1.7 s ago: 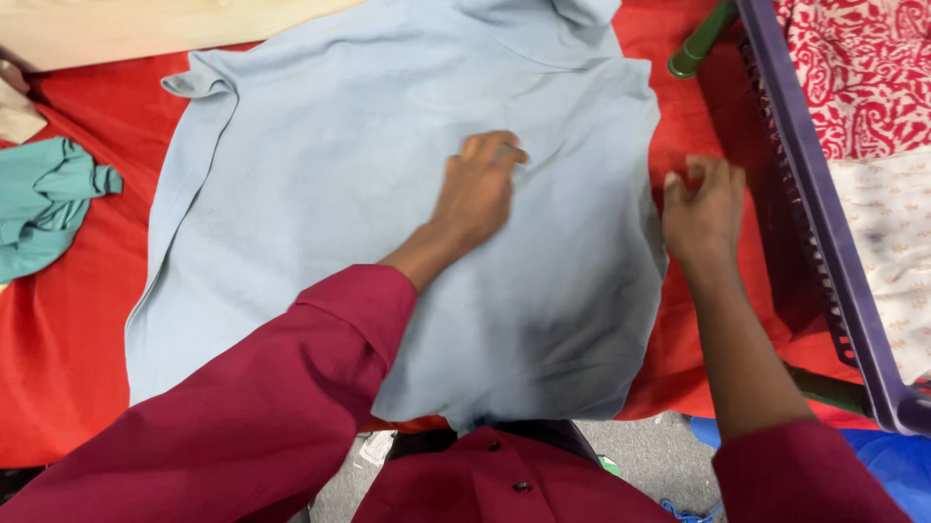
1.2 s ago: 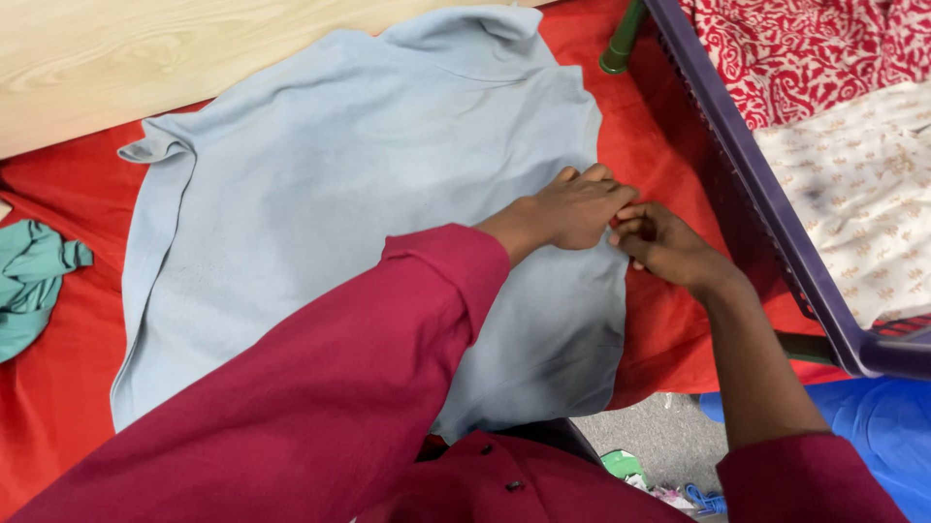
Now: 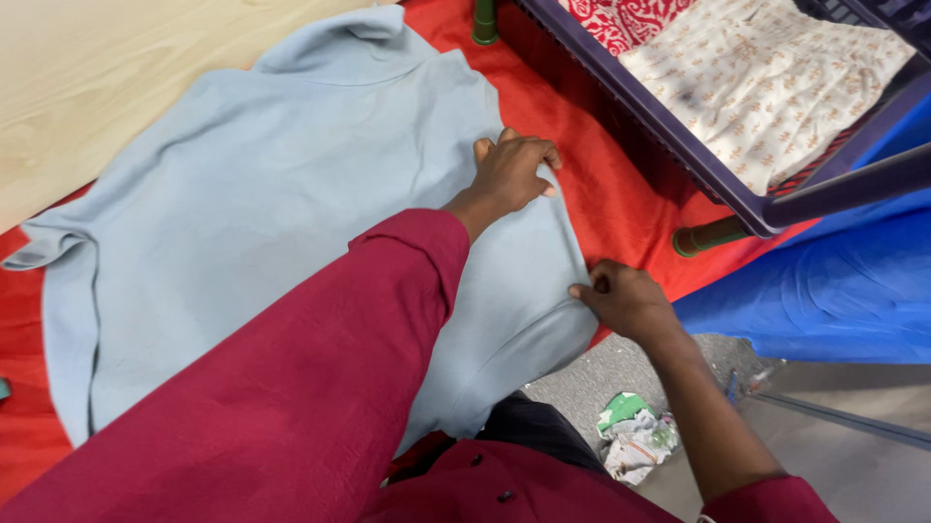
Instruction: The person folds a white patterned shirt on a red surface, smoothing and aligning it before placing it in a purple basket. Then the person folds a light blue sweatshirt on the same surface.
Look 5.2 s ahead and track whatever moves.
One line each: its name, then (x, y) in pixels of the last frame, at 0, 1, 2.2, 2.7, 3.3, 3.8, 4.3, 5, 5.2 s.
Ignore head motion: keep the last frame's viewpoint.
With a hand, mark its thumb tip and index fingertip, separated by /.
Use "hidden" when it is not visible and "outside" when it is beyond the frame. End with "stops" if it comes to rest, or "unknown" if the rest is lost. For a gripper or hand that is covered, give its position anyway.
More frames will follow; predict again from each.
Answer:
light blue sweatshirt: (313, 232) (377, 243) (313, 253) (321, 291) (308, 315) (306, 306) (280, 298) (276, 311) (280, 294)
left hand: (543, 190)/(550, 171) (416, 63)/(441, 50) (400, 166)/(395, 132) (200, 301)/(172, 278) (22, 367)/outside outside outside (190, 301)/(169, 275) (184, 346)/(157, 318)
right hand: (570, 293)/(595, 296) (473, 92)/(469, 78) (434, 155)/(431, 117) (419, 171)/(422, 133) (419, 179)/(419, 140) (332, 147)/(324, 114) (305, 86)/(313, 52) (251, 272)/(252, 223) (304, 257)/(311, 212)

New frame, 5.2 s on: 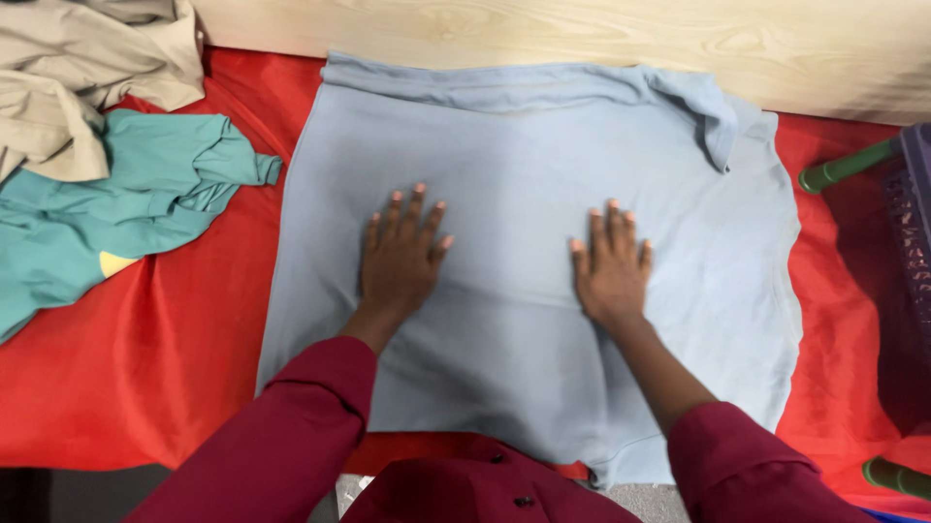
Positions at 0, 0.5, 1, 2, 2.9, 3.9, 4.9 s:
light blue sweatshirt: (531, 254) (529, 269) (532, 291) (525, 299) (529, 307) (538, 278) (557, 327)
left hand: (447, 242)/(437, 205) (332, 249)/(314, 227) (279, 325)/(262, 328) (279, 369)/(243, 376) (415, 342)/(430, 333) (459, 322)/(457, 278) (298, 434)/(244, 423)
right hand: (576, 242)/(601, 210) (690, 290)/(727, 266) (634, 334)/(667, 307) (659, 386)/(691, 357) (609, 355)/(640, 313) (631, 360)/(658, 320) (753, 483)/(823, 478)

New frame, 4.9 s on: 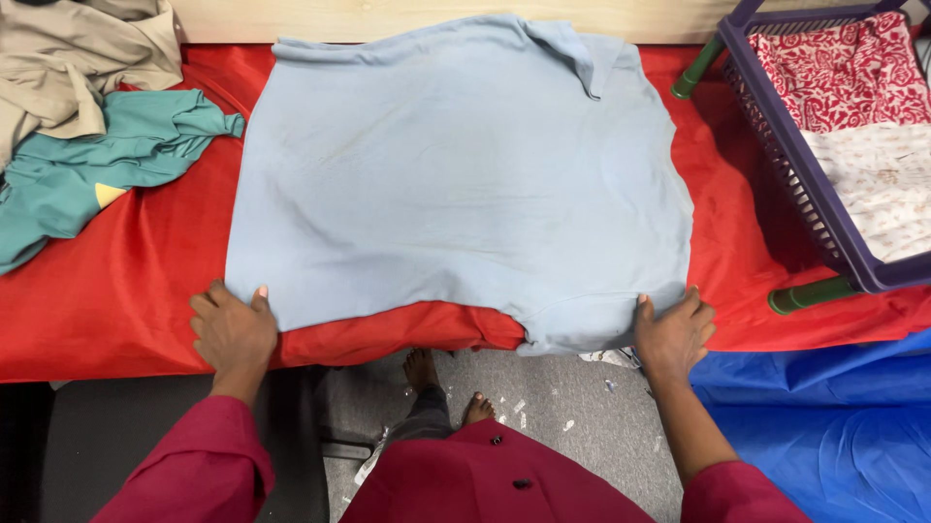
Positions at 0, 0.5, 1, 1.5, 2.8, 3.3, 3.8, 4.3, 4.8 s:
light blue sweatshirt: (465, 177) (466, 177) (466, 165) (455, 141) (460, 132) (463, 126) (457, 136) (459, 146) (477, 144)
left hand: (262, 293)/(215, 287) (233, 287)/(225, 293) (200, 226)/(206, 207) (222, 156)/(230, 150) (252, 167)/(228, 169) (262, 165)/(241, 182) (247, 207)/(219, 221) (255, 225)/(221, 231) (421, 176)/(433, 170)
right hand: (642, 300)/(696, 290) (676, 290)/(675, 296) (695, 234)/(688, 222) (675, 177)/(655, 175) (633, 168)/(646, 158) (680, 216)/(691, 227) (680, 230)/(691, 231) (677, 241)/(694, 239) (642, 185)/(654, 160)

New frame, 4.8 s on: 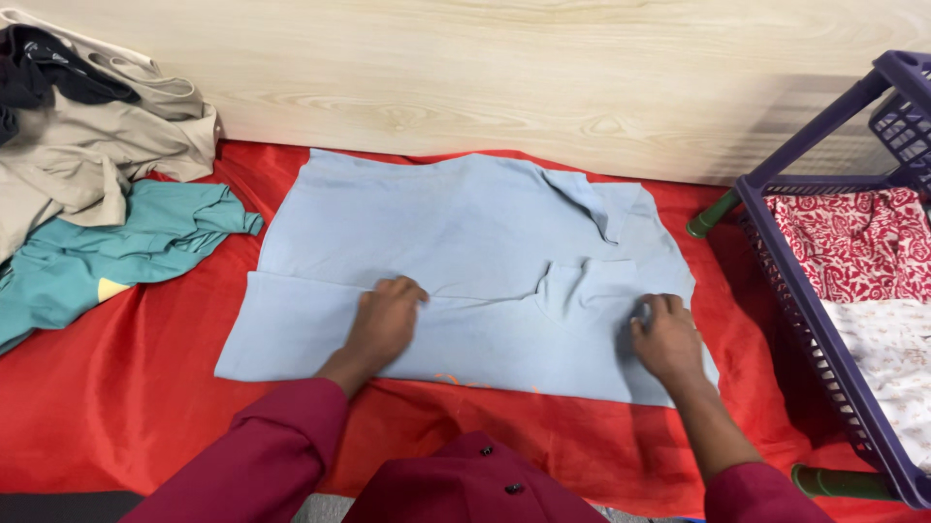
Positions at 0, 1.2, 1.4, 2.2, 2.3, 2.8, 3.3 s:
left hand: (409, 306)/(422, 299) (518, 288)/(509, 287) (519, 295)/(513, 285) (524, 293)/(501, 293) (520, 292)/(496, 292) (500, 303)/(473, 287) (517, 337)/(526, 317)
right hand: (635, 322)/(647, 297) (597, 323)/(621, 298) (596, 323)/(619, 299) (595, 321)/(619, 298) (596, 322)/(619, 298) (594, 324)/(614, 300) (591, 325)/(611, 298)

